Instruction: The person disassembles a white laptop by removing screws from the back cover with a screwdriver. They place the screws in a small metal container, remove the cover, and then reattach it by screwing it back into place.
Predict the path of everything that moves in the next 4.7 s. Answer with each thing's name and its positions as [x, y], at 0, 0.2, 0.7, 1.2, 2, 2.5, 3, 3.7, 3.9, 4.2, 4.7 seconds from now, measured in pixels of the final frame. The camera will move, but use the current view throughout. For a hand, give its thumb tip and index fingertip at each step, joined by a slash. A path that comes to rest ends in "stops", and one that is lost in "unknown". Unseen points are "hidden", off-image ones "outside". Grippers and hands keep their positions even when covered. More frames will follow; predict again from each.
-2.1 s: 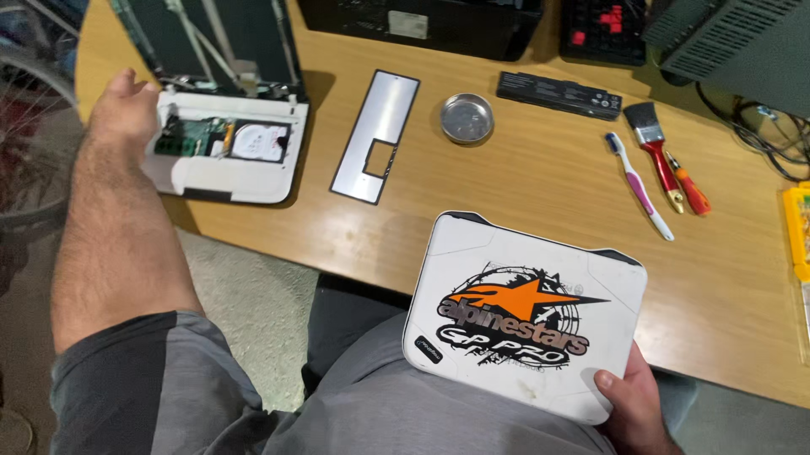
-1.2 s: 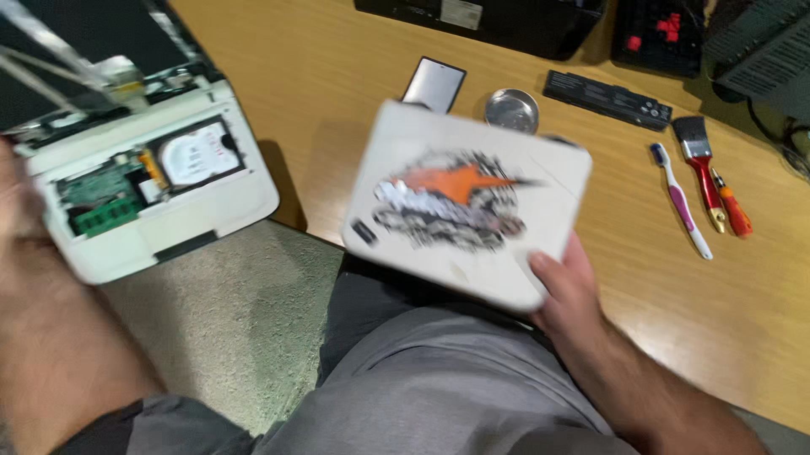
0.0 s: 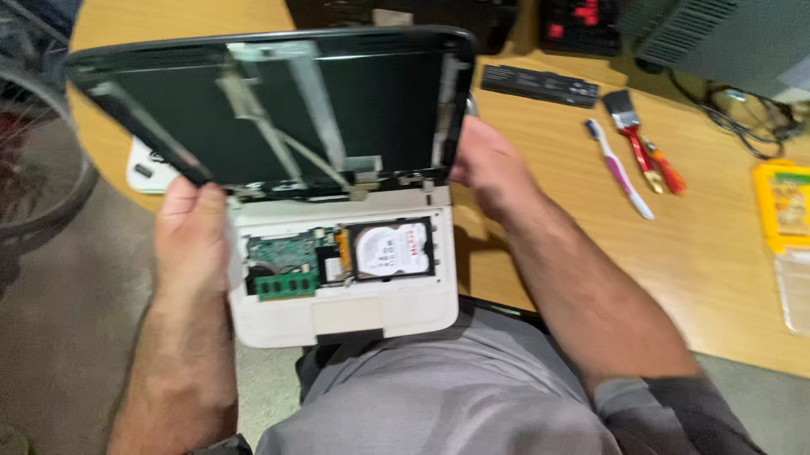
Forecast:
open white laptop: [339, 212] [342, 207] [351, 204] [358, 199] [353, 203] [354, 202] [345, 203] stops
small round metal container: [167, 130] [167, 130] [167, 130] [167, 130] [167, 130] [167, 130] [167, 130] [167, 130] [167, 130] [175, 128] [138, 225]
left hand: [223, 180]/[222, 160] [222, 175]/[225, 160] [240, 168]/[251, 160] [246, 176]/[240, 176] [238, 181]/[213, 192] [252, 204]/[237, 178] [253, 205]/[235, 170] [118, 144]/[78, 104] [189, 169]/[100, 50] [209, 156]/[205, 78] [178, 261]/[129, 167]
right hand: [448, 125]/[431, 124] [492, 190]/[470, 161] [436, 226]/[463, 158] [447, 224]/[470, 157] [458, 204]/[451, 149] [454, 233]/[465, 148] [481, 198]/[475, 171] [470, 206]/[463, 198] [467, 214]/[457, 201] [460, 212]/[453, 201] [515, 172]/[517, 156]

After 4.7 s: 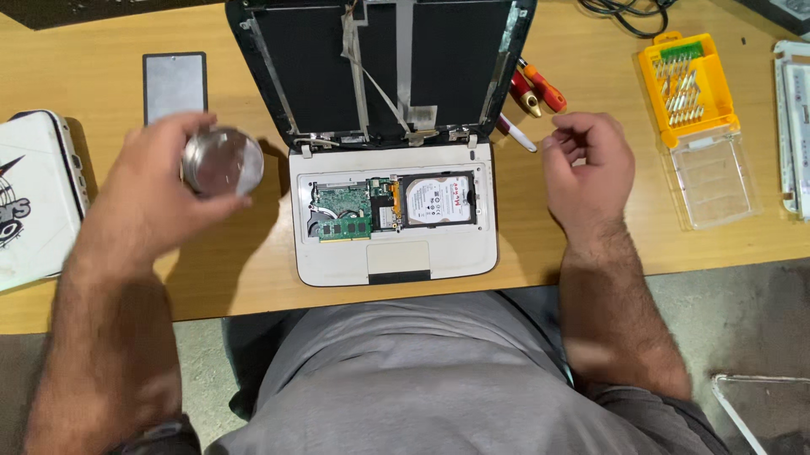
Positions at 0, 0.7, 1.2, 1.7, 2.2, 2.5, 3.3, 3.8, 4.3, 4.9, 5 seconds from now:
small round metal container: [223, 164] [410, 200] stops
red and orange screwdriver: [543, 87] [558, 74] [520, 121] [445, 165] [451, 157] [442, 162] [445, 154] [441, 156] [440, 173] [430, 189] [431, 190]
left hand: [248, 207]/[209, 120] [408, 254]/[421, 159] [395, 254]/[401, 149] [392, 245]/[399, 152] [400, 239]/[397, 168] [400, 236]/[397, 171] [404, 246]/[402, 180] [398, 191]/[400, 186] [389, 177]/[394, 181] stops
right hand: [553, 139]/[556, 122] [568, 91]/[569, 77] [560, 139]/[574, 106] [462, 175]/[463, 152] [472, 161]/[473, 138] [460, 167]/[461, 144] [469, 149]/[472, 132] [460, 157]/[463, 139] [458, 185]/[462, 165] [441, 209]/[447, 186] [444, 213]/[451, 190]

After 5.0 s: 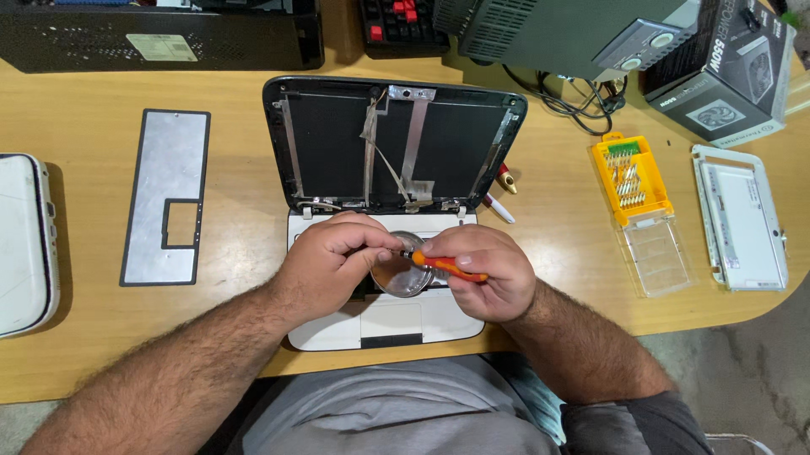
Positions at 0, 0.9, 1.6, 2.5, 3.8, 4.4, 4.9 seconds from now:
open white laptop: [383, 225] [383, 225] [383, 225] [383, 225] [366, 242] [376, 234] [376, 233]
red and orange screwdriver: [443, 264] [449, 268] [451, 271] [444, 271] [498, 283] [493, 273] [496, 290]
left hand: [390, 250]/[398, 246] [393, 254]/[399, 252] [397, 259]/[401, 258] [408, 273]/[402, 271] [256, 164]/[253, 187] [285, 155]/[294, 133] [289, 153]/[296, 127]
right hand: [451, 285]/[458, 264] [461, 288]/[465, 266] [459, 292]/[466, 268] [451, 286]/[461, 269] [497, 297]/[508, 278] [504, 291]/[501, 277] [496, 299]/[503, 290]

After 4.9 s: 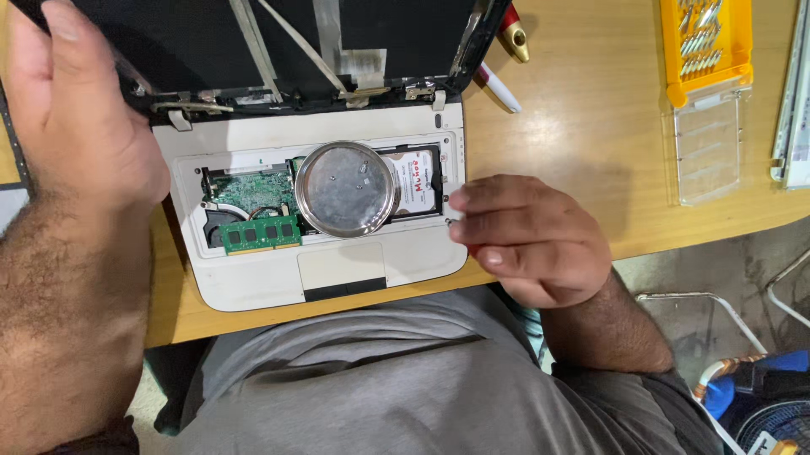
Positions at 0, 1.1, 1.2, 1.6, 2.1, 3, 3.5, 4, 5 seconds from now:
left hand: [55, 12]/outside [88, 8]/outside [89, 8]/outside [90, 12]/outside [99, 17]/outside [112, 16]/outside [103, 13]/outside [106, 16]/outside [110, 12]/outside
right hand: [477, 260]/[488, 255] [487, 265]/[524, 257] [501, 253]/[522, 259] [476, 257]/[524, 265] [494, 251]/[509, 276] [492, 250]/[506, 256] [475, 247]/[516, 263] [479, 259]/[501, 272] [473, 255]/[505, 269]

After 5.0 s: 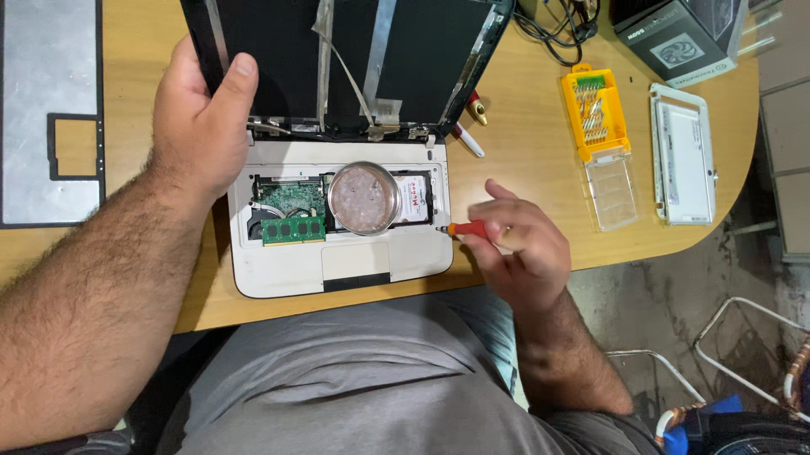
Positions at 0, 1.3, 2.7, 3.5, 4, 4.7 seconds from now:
small round metal container: [363, 198] [363, 198] [363, 198] [367, 197] [381, 197] [382, 197]
red and orange screwdriver: [471, 229] [463, 227] [506, 210] [452, 134] [462, 138] [470, 135]
left hand: [245, 58]/[238, 34] [246, 56]/[242, 39] [210, 71]/[173, 65] [342, 247]/[348, 186] [360, 228]/[346, 198] [358, 229]/[353, 195]
right hand: [466, 232]/[491, 230] [462, 226]/[484, 233] [525, 212]/[554, 198] [463, 138]/[495, 110] [466, 149]/[504, 114] [477, 146]/[513, 110]

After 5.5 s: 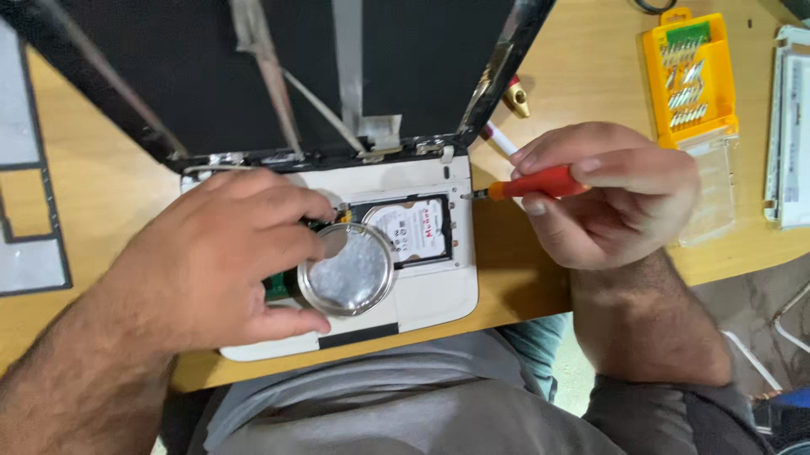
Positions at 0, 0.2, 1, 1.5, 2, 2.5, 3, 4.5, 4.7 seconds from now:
small round metal container: [346, 269] [343, 269] [172, 250] [82, 174] [85, 185] stops
red and orange screwdriver: [532, 185] [523, 177] [485, 234] [380, 281] [441, 269] [451, 268] [439, 287] [492, 186] [487, 184]
left hand: [327, 329]/[320, 256] [324, 332]/[330, 246] [185, 305]/[129, 263] [119, 232]/[53, 208] [267, 344]/[273, 256] [375, 294]/[376, 257] [378, 286]/[369, 284] [358, 345]/[372, 264] [355, 348]/[369, 266]
right hand: [531, 195]/[583, 173] [513, 185]/[560, 161] [485, 252]/[536, 218] [380, 300]/[394, 278] [454, 282]/[509, 256] [472, 279]/[526, 253] [451, 303]/[507, 285] [489, 210]/[510, 186] [487, 210]/[507, 182]

